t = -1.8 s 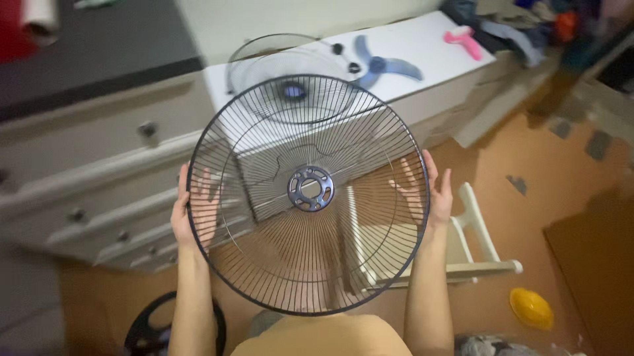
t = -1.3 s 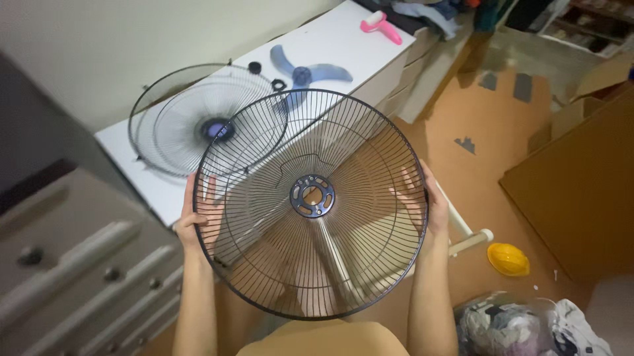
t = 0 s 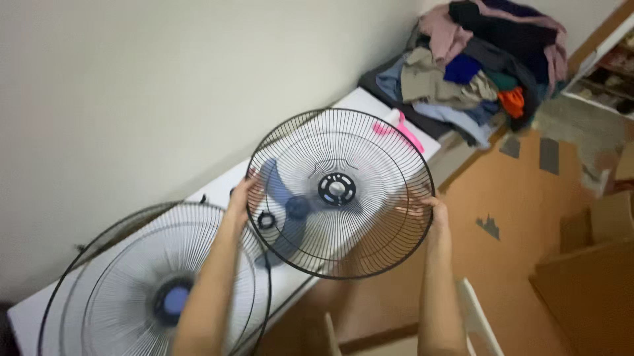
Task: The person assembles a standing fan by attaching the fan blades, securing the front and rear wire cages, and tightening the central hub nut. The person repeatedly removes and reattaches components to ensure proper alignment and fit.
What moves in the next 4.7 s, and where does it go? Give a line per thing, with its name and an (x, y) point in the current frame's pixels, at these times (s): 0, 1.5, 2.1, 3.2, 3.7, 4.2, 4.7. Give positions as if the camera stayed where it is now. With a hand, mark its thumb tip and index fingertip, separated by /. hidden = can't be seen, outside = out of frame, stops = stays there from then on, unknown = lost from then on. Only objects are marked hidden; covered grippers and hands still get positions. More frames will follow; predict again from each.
black wire rear fan cage with open hub: (337, 190) (333, 163) (340, 159) stops
left hand: (251, 174)/(257, 171) (274, 168)/(271, 163) (195, 208)/(202, 198) (137, 336)/(141, 305) (153, 330)/(158, 296) (155, 335)/(160, 304) (200, 353)/(208, 330)
right hand: (423, 199)/(419, 183) (392, 124)/(385, 130) (392, 127)/(386, 126) (348, 162)/(325, 162) (347, 167)/(323, 167) (345, 172)/(324, 170) (342, 215)/(327, 216)

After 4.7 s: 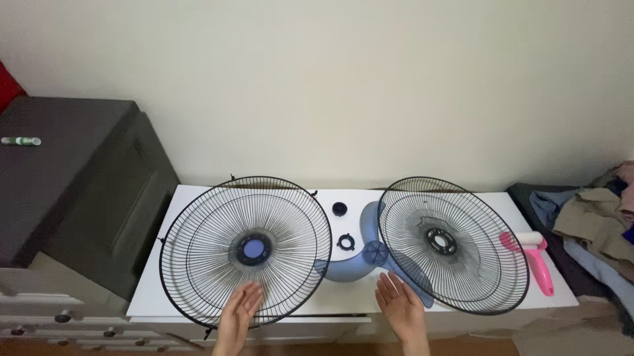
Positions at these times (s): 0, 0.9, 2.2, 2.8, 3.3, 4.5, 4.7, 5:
black wire rear fan cage with open hub: (442, 241) (442, 241) (442, 241) (442, 241) (442, 241) (439, 234) (431, 225) (389, 214)
left hand: (239, 290)/(252, 281) (238, 289)/(249, 279) (333, 255)/(347, 255) (374, 246)/(384, 248) (392, 187)/(393, 181) (387, 189)/(388, 185) (371, 187)/(374, 182) (318, 194)/(319, 185)
right hand: (405, 283)/(391, 274) (402, 283)/(388, 272) outside/(512, 347) outside (581, 293)/(574, 283) (536, 262)/(542, 254) (532, 250)/(534, 240) (488, 225)/(488, 215)

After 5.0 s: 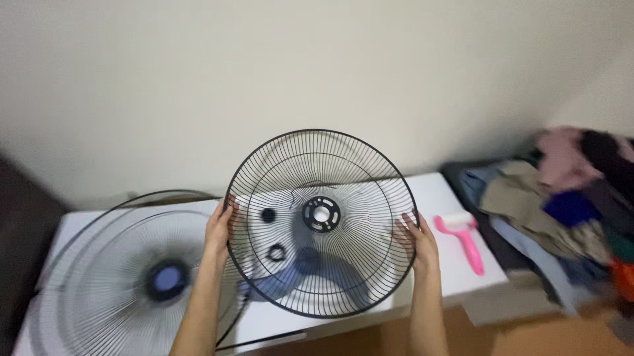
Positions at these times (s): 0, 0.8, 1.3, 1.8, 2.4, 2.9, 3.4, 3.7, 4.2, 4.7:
black wire rear fan cage with open hub: (321, 215) outside outside outside hidden outside outside outside outside outside
left hand: (230, 208)/(233, 197) outside outside unknown
right hand: (411, 223)/(412, 211) (181, 284)/(179, 259) outside outside outside outside outside outside outside outside

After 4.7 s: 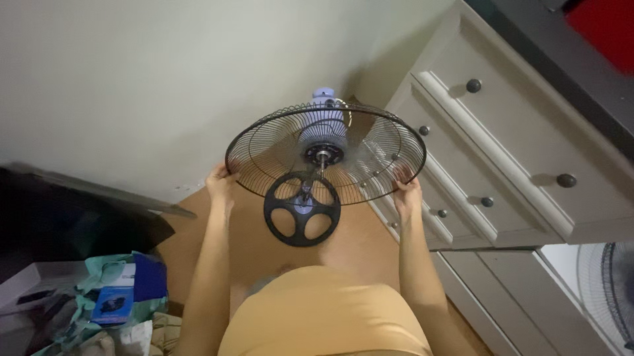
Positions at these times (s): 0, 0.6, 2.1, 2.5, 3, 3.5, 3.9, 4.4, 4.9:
left hand: (237, 174)/(233, 162) (230, 181)/(230, 165) (310, 128)/(309, 110) (293, 132)/(287, 102) (214, 172)/(224, 164) (224, 161)/(238, 154) (226, 161)/(240, 154) (226, 158)/(238, 151) (224, 156)/(235, 154)
right hand: (398, 179)/(404, 166) (398, 179)/(402, 163) (348, 130)/(347, 107) (367, 127)/(372, 104) (405, 199)/(410, 184) (402, 186)/(400, 177) (402, 182)/(403, 171) (402, 180)/(404, 168) (404, 176)/(404, 169)

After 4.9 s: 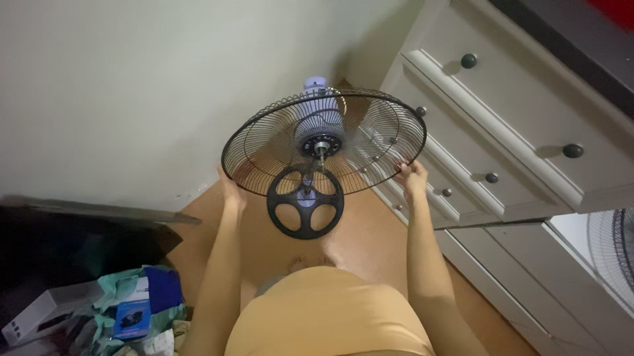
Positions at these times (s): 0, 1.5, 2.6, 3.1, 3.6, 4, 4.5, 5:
black wire rear fan cage with open hub: (322, 145) (317, 144) (320, 149) (323, 150) (321, 145) (324, 144) (324, 148) (311, 152)
left hand: (218, 167)/(229, 163) (218, 174)/(232, 162) (213, 173)/(230, 163) (209, 163)/(225, 159) (206, 153)/(223, 152) (209, 150)/(221, 153) (210, 151)/(229, 147) (227, 162)/(223, 164)
right hand: (403, 165)/(402, 157) (402, 153)/(401, 144) (402, 167)/(401, 158) (400, 178)/(401, 169) (393, 177)/(393, 169) (389, 174)/(388, 168) (387, 174)/(384, 180) (395, 156)/(393, 153)

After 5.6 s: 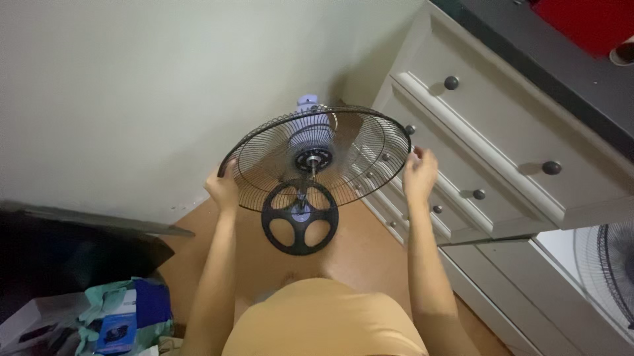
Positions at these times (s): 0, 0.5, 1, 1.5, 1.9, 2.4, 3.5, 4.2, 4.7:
black wire rear fan cage with open hub: (313, 159) (310, 158) (322, 160) (323, 156) (328, 158) (328, 153) (325, 159) stops
left hand: (234, 159)/(231, 159) (229, 159)/(208, 152) (324, 115)/(339, 89) (332, 108)/(340, 95) (344, 114)/(354, 94) (336, 103)/(349, 82) (308, 163)/(314, 145) (324, 132)/(330, 118) (325, 113)/(328, 107)
right hand: (410, 154)/(415, 153) (376, 134)/(345, 141) (373, 143)/(352, 139) (343, 159)/(328, 169) (351, 155)/(320, 163) (350, 152)/(322, 163) (357, 153)/(327, 164) (360, 145)/(327, 156) (373, 191)/(366, 193)

